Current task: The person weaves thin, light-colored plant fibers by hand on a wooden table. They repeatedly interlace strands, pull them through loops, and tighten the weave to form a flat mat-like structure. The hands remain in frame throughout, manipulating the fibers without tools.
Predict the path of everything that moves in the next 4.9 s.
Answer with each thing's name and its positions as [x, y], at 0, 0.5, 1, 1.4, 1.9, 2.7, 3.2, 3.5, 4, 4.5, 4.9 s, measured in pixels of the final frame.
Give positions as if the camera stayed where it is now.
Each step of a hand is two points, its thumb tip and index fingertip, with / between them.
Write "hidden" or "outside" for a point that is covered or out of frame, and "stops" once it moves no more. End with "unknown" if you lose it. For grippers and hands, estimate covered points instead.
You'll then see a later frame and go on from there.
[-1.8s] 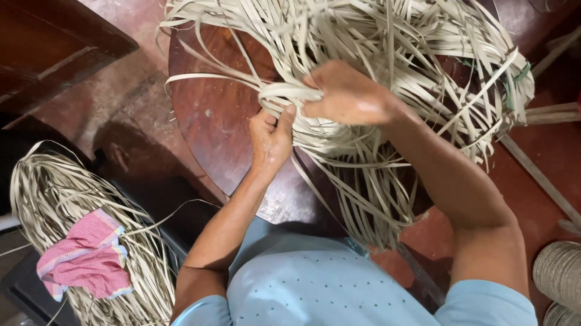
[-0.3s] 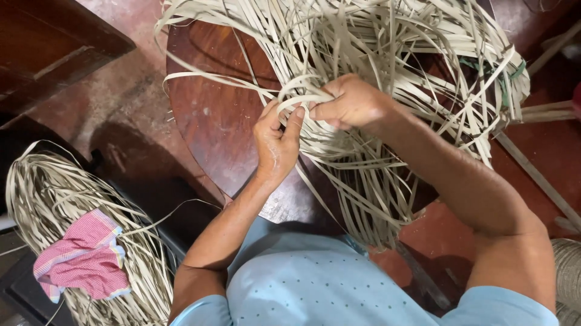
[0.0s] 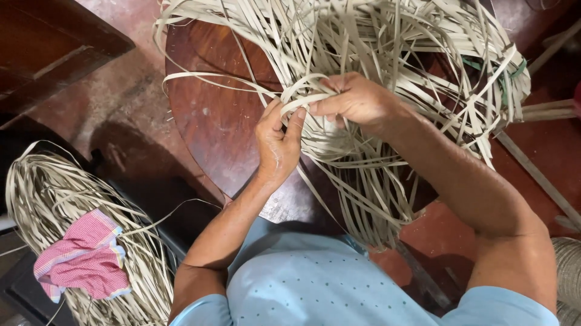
left hand: [303, 108]/[303, 110] [294, 105]/[295, 107] [300, 107]/[298, 109] [293, 102]/[287, 122] [292, 102]/[286, 122] [294, 99]/[294, 117] [299, 99]/[303, 92] [307, 98]/[306, 102] [300, 100]/[297, 111] [300, 102]/[296, 100] [295, 105]/[298, 95]
right hand: [306, 110]/[313, 108] [306, 118]/[312, 123] [300, 103]/[316, 109] [284, 88]/[306, 98] [300, 104]/[301, 102] [332, 97]/[314, 84] [336, 87]/[321, 81] [318, 111]/[326, 97] [312, 113]/[326, 115] [318, 92]/[336, 90] [305, 220]/[314, 225]

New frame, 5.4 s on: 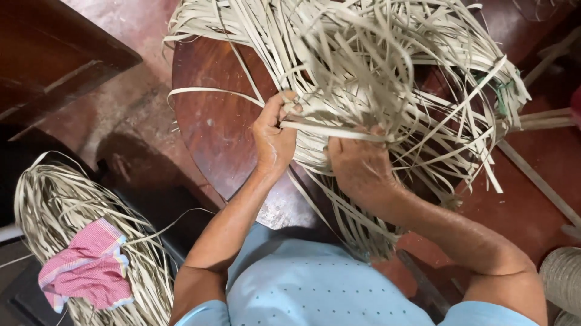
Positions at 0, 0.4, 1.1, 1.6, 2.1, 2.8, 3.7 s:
pale woven fiber mat with long loose strands: [334, 118] [334, 122] [324, 124] [326, 122] [336, 118] stops
left hand: [301, 108]/[301, 104] [241, 79]/[241, 74] [260, 133]/[259, 131] [289, 124]/[280, 110] [279, 116]/[280, 88] [314, 104]/[297, 77] [318, 97]/[286, 71]
right hand: [330, 152]/[341, 150] [354, 172]/[355, 172] [343, 164]/[327, 149] [320, 122]/[334, 124] [334, 121]/[341, 125] [326, 111]/[313, 99] [321, 91]/[315, 91]

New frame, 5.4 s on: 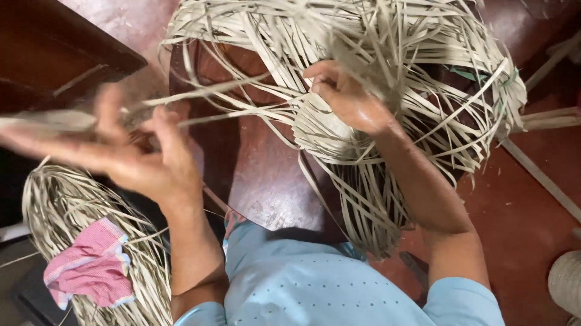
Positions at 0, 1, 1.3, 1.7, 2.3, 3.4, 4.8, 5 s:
left hand: [86, 124]/[11, 160] [291, 122]/[280, 122] [289, 136]/[281, 137] [291, 136]/[290, 131] [286, 125]/[280, 126] [293, 125]/[297, 123] [296, 124]/[296, 118] [294, 123]/[295, 119]
right hand: [317, 81]/[304, 74] [319, 107]/[313, 94] [318, 105]/[313, 94] [301, 119]/[292, 125] [288, 117]/[286, 117] [306, 143]/[304, 139] [309, 131]/[311, 129] [314, 136]/[314, 145]

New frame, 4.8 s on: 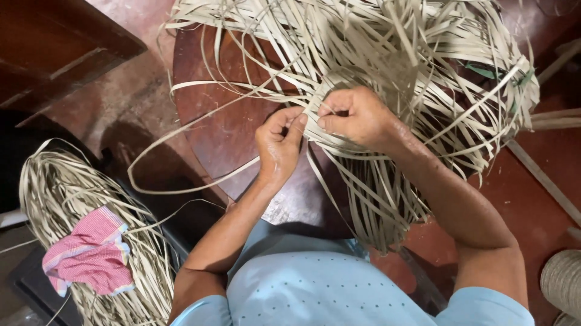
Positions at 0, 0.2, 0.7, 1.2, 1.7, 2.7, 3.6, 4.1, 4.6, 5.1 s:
left hand: [307, 115]/[308, 110] [304, 115]/[306, 110] [306, 119]/[300, 117] [300, 113]/[302, 112] [298, 113]/[302, 109] [295, 106]/[297, 113] [304, 106]/[305, 115] [305, 109]/[298, 119] [304, 108]/[289, 127] [299, 104]/[299, 118]
right hand: [320, 124]/[322, 122] [326, 129]/[325, 138] [312, 104]/[297, 108] [318, 122]/[325, 128] [315, 118]/[302, 120] [316, 124]/[317, 122] [320, 120]/[320, 117] [313, 107]/[311, 115] [294, 91]/[317, 99] [315, 127]/[317, 124]

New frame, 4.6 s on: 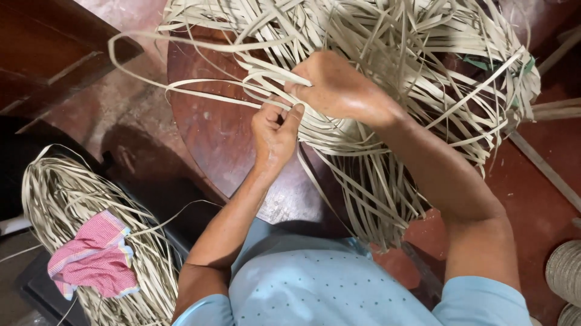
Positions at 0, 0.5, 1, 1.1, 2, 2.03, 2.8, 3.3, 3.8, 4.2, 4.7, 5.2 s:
left hand: [298, 107]/[284, 127] [293, 103]/[294, 117] [300, 101]/[301, 108] [301, 100]/[302, 107] [299, 102]/[300, 104] [300, 102]/[300, 105] [293, 102]/[281, 128] [298, 99]/[299, 101] [307, 103]/[303, 102] [301, 97]/[301, 99] [305, 100]/[305, 98] [301, 99]/[300, 112]
right hand: [288, 90]/[310, 98] [310, 126]/[312, 123] [317, 120]/[326, 120] [312, 114]/[318, 110] [308, 98]/[306, 107] [306, 95]/[304, 105] [295, 98]/[302, 94] [309, 98]/[316, 96] [333, 115]/[336, 56] [308, 110]/[318, 115] [307, 106]/[314, 105] [318, 119]/[319, 121]

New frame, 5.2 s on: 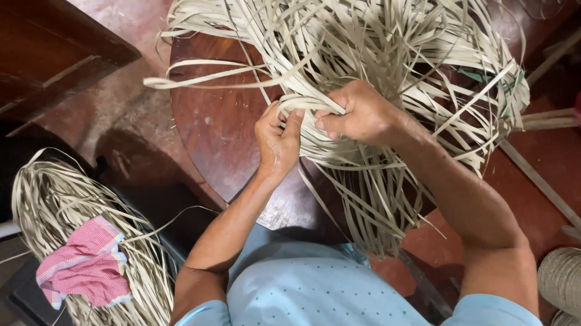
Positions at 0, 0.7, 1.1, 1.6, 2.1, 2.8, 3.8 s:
left hand: [302, 105]/[301, 118] [298, 106]/[284, 128] [298, 108]/[281, 130] [300, 107]/[304, 108] [301, 103]/[303, 99] [306, 103]/[306, 104] [297, 105]/[297, 114]
right hand: [319, 125]/[320, 128] [289, 88]/[309, 102] [290, 87]/[292, 96] [322, 119]/[324, 120] [321, 95]/[317, 85] [316, 122]/[324, 126] [281, 183]/[263, 180]

